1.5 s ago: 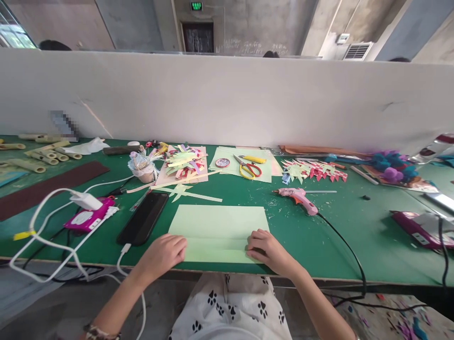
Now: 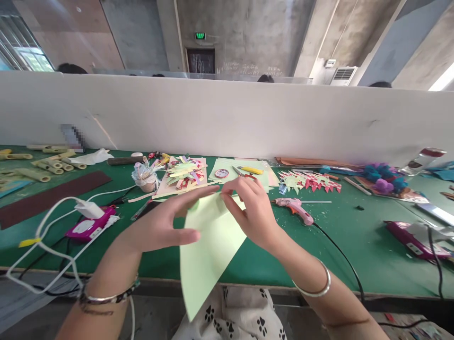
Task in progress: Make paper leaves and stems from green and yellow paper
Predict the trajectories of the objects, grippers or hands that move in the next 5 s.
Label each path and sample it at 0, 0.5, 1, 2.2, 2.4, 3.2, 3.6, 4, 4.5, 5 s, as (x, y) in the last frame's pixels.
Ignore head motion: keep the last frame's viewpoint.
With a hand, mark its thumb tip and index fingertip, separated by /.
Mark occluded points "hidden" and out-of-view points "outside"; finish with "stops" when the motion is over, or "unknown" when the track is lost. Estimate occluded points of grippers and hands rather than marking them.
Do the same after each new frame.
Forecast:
large light green paper sheet: (209, 244) (195, 226) (203, 223) (218, 225) (217, 226) (215, 231) (214, 230) (215, 231) (212, 226) (213, 224)
left hand: (201, 230)/(217, 193) (200, 167)/(196, 172) (220, 158)/(212, 164) (234, 164)/(231, 173) (233, 164)/(228, 174) (225, 164)/(220, 173) (229, 165)/(224, 175) (228, 166)/(223, 173) (224, 163)/(221, 170) (221, 161)/(220, 167)
right hand: (227, 192)/(223, 197) (213, 171)/(218, 170) (219, 153)/(226, 160) (237, 165)/(239, 173) (234, 166)/(236, 175) (232, 169)/(235, 177) (224, 171)/(233, 179) (235, 172)/(239, 178) (228, 171)/(233, 183) (220, 175)/(231, 184)

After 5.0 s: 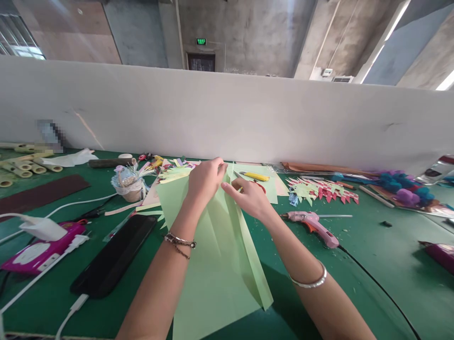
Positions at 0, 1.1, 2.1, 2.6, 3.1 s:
large light green paper sheet: (213, 253) (207, 244) (189, 220) (183, 207) (172, 204)
narrow light green paper strip: (254, 255) (251, 240) (247, 219) (239, 183) (246, 180)
left hand: (225, 166)/(223, 172) (211, 155)/(209, 161) (177, 141)/(178, 147) (161, 138)/(161, 140) (138, 134)/(140, 136)
right hand: (224, 184)/(237, 195) (225, 184)/(238, 198) (226, 183)/(238, 196) (224, 184)/(237, 199) (231, 181)/(247, 195)

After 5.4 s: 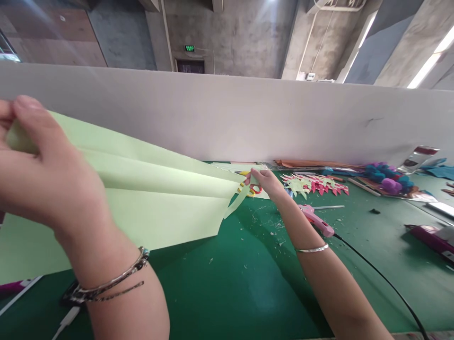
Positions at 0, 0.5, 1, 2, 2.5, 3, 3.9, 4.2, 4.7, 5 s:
large light green paper sheet: (131, 194) (182, 176) (214, 164) (220, 184) stops
narrow light green paper strip: (238, 198) (243, 188) (225, 252) (253, 260) (247, 283) (250, 286) (267, 296) (259, 291) stops
right hand: (249, 168)/(245, 180) (246, 180)/(239, 183) (244, 263)/(253, 274) (289, 237)/(296, 251) (261, 276)/(261, 289) (253, 290)/(251, 297) (237, 298)/(233, 306) (231, 291)/(238, 304) (232, 290)/(241, 303) (232, 288)/(244, 300)

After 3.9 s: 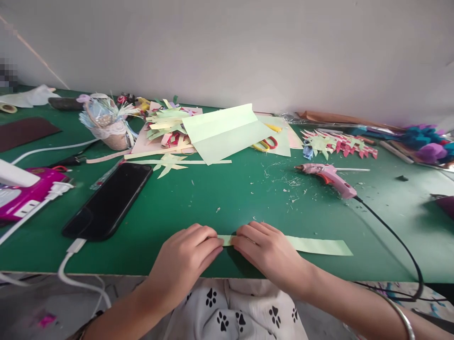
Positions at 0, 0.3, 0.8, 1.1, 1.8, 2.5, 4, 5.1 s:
narrow light green paper strip: (273, 244) (265, 239) (260, 238) (262, 239) (271, 243) (267, 240) (261, 228) (254, 227)
left hand: (217, 242)/(220, 248) (205, 240)/(204, 249) (204, 235)/(198, 244) (205, 233)/(198, 242) (221, 260)/(233, 247) (249, 294)/(248, 242) (257, 229)/(243, 234) (220, 223)/(206, 231)
right hand: (240, 243)/(236, 248) (236, 237)/(241, 247) (236, 236)/(244, 246) (236, 234)/(247, 245) (234, 234)/(245, 244) (276, 237)/(280, 248) (273, 233)/(271, 237) (271, 224)/(279, 231)

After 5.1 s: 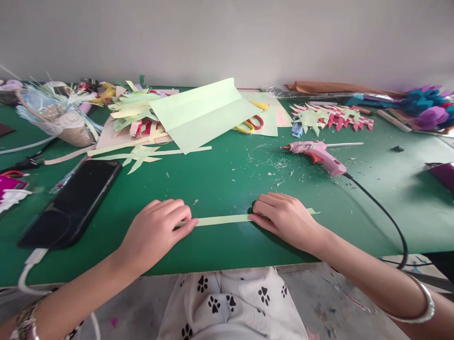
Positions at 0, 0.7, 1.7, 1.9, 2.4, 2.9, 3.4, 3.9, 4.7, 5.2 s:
left hand: (195, 218)/(181, 228) (170, 229)/(183, 218) (253, 274)/(243, 219) (252, 273)/(242, 220) (246, 272)/(242, 217) (234, 270)/(227, 220) (181, 271)/(175, 224) (183, 276)/(175, 227) (175, 269)/(171, 224) (229, 221)/(226, 215)
right hand: (251, 214)/(261, 219) (248, 214)/(258, 219) (265, 211)/(273, 216) (267, 209)/(277, 215) (284, 208)/(291, 212) (283, 207)/(292, 212) (283, 208)/(292, 212) (190, 295)/(197, 231) (280, 236)/(282, 200) (274, 209)/(268, 209)

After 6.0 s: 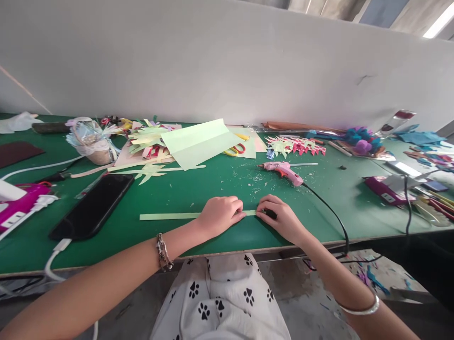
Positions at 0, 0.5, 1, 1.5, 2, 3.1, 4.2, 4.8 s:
narrow light green paper strip: (207, 215) (203, 214) (204, 212) (208, 213) (213, 213) (200, 211) (192, 211) (209, 215)
left hand: (244, 214)/(236, 216) (243, 211)/(234, 215) (236, 212)/(247, 214) (223, 216)/(239, 216) (200, 225)/(212, 218) (178, 206)/(175, 218) (220, 208)/(218, 222) (212, 211)/(211, 231)
right hand: (259, 212)/(258, 216) (259, 209)/(260, 214) (259, 208)/(261, 213) (251, 211)/(262, 211) (264, 210)/(260, 206) (248, 206)/(252, 218) (245, 201)/(243, 210) (270, 191)/(270, 201)

